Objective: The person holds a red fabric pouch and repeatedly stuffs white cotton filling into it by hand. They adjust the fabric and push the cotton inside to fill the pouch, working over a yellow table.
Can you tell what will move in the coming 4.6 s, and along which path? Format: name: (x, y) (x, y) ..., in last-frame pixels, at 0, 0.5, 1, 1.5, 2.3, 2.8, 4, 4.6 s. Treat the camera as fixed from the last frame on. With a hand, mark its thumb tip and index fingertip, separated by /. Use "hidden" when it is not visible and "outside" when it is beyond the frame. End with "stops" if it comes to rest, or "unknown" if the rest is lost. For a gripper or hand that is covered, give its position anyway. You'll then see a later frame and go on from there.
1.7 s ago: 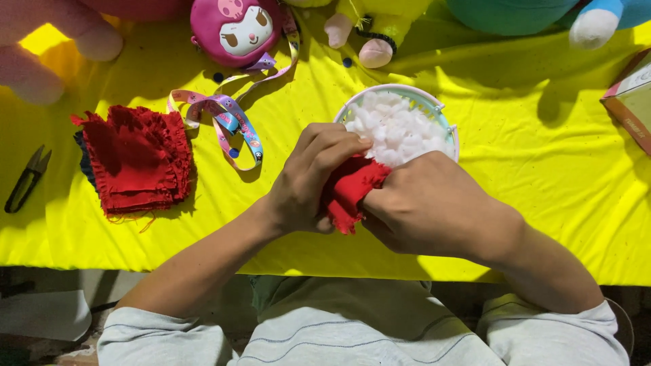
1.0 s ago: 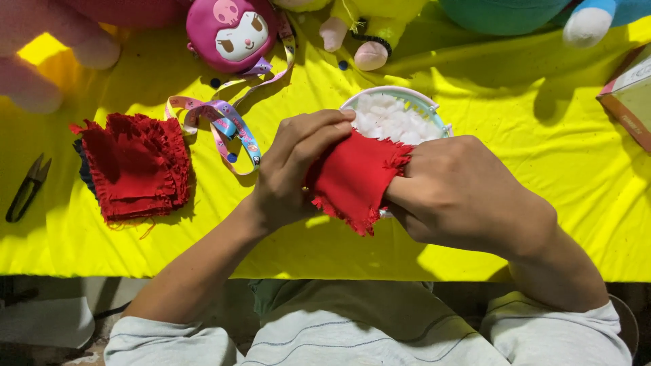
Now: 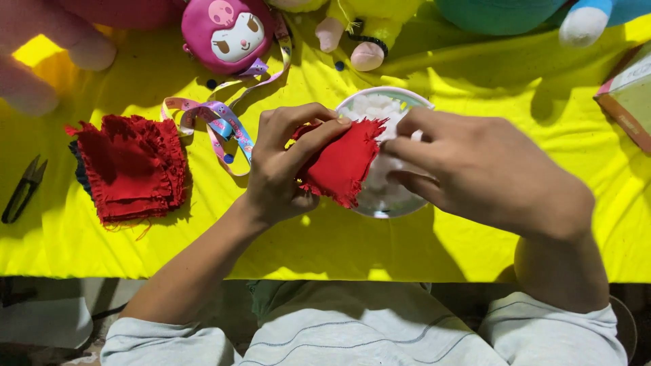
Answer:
red fabric pouch: (341, 161) (325, 154) (329, 166) (327, 172) (325, 173) (325, 172) (349, 182) (356, 181)
white cotton tuft: hidden hidden (368, 150) (350, 165) hidden hidden hidden hidden
left hand: (326, 169)/(344, 123) (323, 154)/(338, 116) (332, 158)/(341, 138) (327, 161)/(340, 144) (332, 184)/(339, 145) (350, 180)/(336, 150) (340, 192)/(345, 156) (333, 190)/(335, 152)
right hand: (399, 181)/(401, 156) (394, 160)/(415, 158) (373, 157)/(379, 150) (361, 174)/(361, 167) (361, 159)/(356, 154) (359, 168)/(354, 151) (364, 198)/(395, 190) (371, 192)/(414, 193)

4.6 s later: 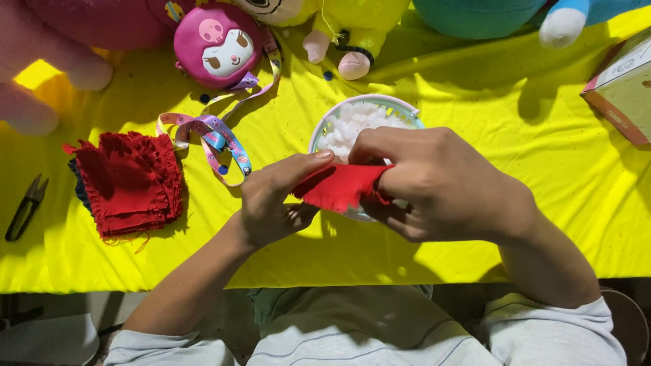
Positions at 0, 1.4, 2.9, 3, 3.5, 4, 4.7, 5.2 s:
red fabric pouch: (341, 187) (354, 156) (334, 152) (324, 169) (292, 160) (312, 168) (317, 178) (314, 184)
left hand: (320, 197)/(320, 160) (330, 181)/(316, 157) (312, 170)/(306, 151) (339, 196)/(316, 144) (314, 165)/(289, 137) (309, 168)/(309, 153) (322, 188)/(318, 164) (314, 189)/(312, 166)
right hand: (355, 198)/(397, 196) (366, 187)/(370, 182) (359, 164)/(357, 154) (356, 170)/(373, 172) (361, 179)/(344, 151) (383, 144)/(362, 144) (369, 149)/(367, 146) (365, 151)/(368, 144)

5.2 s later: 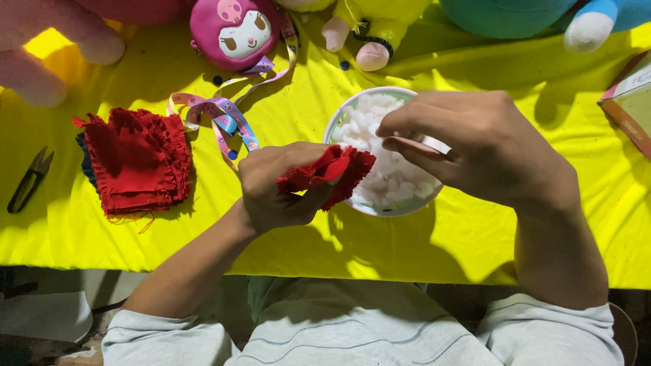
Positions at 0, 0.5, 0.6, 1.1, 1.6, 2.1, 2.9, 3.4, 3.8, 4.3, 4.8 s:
red fabric pouch: (330, 174) (339, 175) (339, 179) (334, 185) (335, 184) (327, 183) (365, 147) (373, 152) (378, 158) (376, 156) (372, 150)
left hand: (330, 179)/(329, 156) (341, 181)/(339, 154) (343, 182)/(343, 157) (347, 186)/(349, 162) (347, 184)/(349, 163) (350, 192)/(349, 162) (348, 172)/(338, 141) (353, 178)/(345, 144) (356, 181)/(349, 149) (354, 179)/(350, 148) (351, 173)/(347, 141)
right hand: (384, 144)/(389, 137) (401, 151)/(374, 148) (390, 173)/(367, 160) (365, 179)/(358, 167) (364, 175)/(360, 170) (358, 197)/(340, 177) (383, 179)/(381, 181) (372, 190)/(360, 180) (379, 191)/(375, 181) (378, 189)/(368, 168) (381, 182)/(369, 163)

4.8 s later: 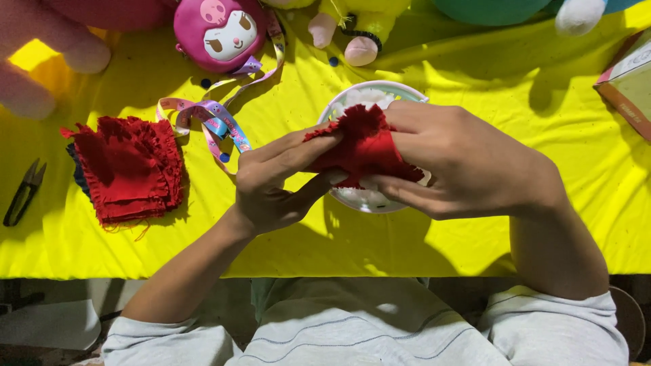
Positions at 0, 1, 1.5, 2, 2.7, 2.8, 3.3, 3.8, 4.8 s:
red fabric pouch: (360, 147) (330, 164) (292, 125) (314, 148) (320, 152) (319, 151) (322, 158) (318, 164) (356, 144)
white cotton tuft: hidden hidden hidden hidden hidden (393, 121) (352, 137) hidden hidden
left hand: (341, 171)/(334, 140) (351, 188)/(306, 108) (309, 142)/(262, 82) (323, 154)/(291, 112) (325, 159)/(298, 117) (325, 159)/(297, 119) (327, 168)/(306, 127) (329, 175)/(313, 136) (344, 178)/(329, 141)
right hand: (369, 180)/(356, 161) (357, 181)/(360, 166) (375, 158)/(374, 146) (385, 137)/(376, 127) (387, 134)/(382, 123) (386, 129)/(387, 121) (376, 144)/(354, 131) (343, 201)/(330, 166) (365, 167)/(379, 160)

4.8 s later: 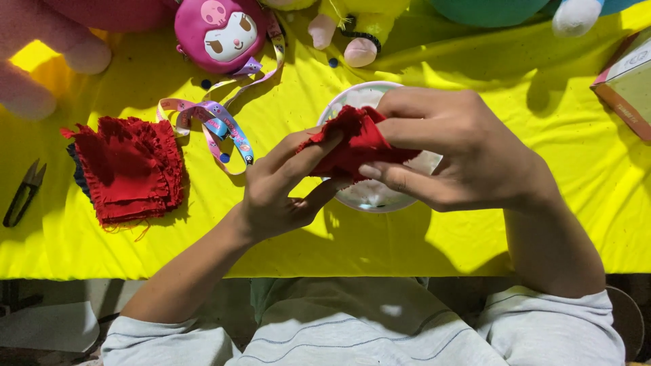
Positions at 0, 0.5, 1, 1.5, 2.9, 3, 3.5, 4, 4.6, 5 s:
red fabric pouch: (356, 143) (364, 159) (366, 168) (365, 164) (362, 166) (345, 164) (316, 143) (313, 146) (323, 156) (316, 163)
left hand: (344, 177)/(330, 141) (348, 188)/(342, 156) (333, 182)/(345, 162) (330, 183)/(345, 158) (351, 192)/(346, 147) (350, 190)/(338, 129) (328, 163)/(294, 90) (321, 159)/(297, 95) (326, 170)/(311, 115) (328, 174)/(313, 121)
right hand: (365, 166)/(379, 160) (370, 186)/(363, 180) (366, 200)/(369, 194) (374, 190)/(377, 186) (377, 199)/(372, 193) (383, 174)/(382, 168) (399, 146)/(386, 131) (389, 161)/(394, 157) (394, 129)/(365, 109) (355, 191)/(343, 161)

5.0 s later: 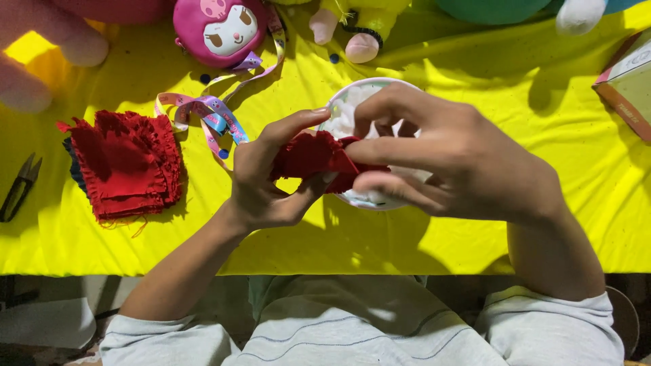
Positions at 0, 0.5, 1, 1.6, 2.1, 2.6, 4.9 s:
red fabric pouch: (317, 160) (342, 142) (358, 151) (368, 161) (370, 162) (363, 157) (325, 140)
left hand: (330, 171)/(314, 117) (336, 170)/(303, 114) (336, 177)/(333, 153) (349, 185)/(343, 156) (349, 187)/(352, 153) (349, 183)/(347, 139) (333, 165)/(298, 89)
right hand: (358, 188)/(345, 157) (376, 145)/(374, 126) (371, 180)/(370, 164) (379, 190)/(371, 181) (372, 204)/(375, 189) (374, 200)/(359, 187) unknown

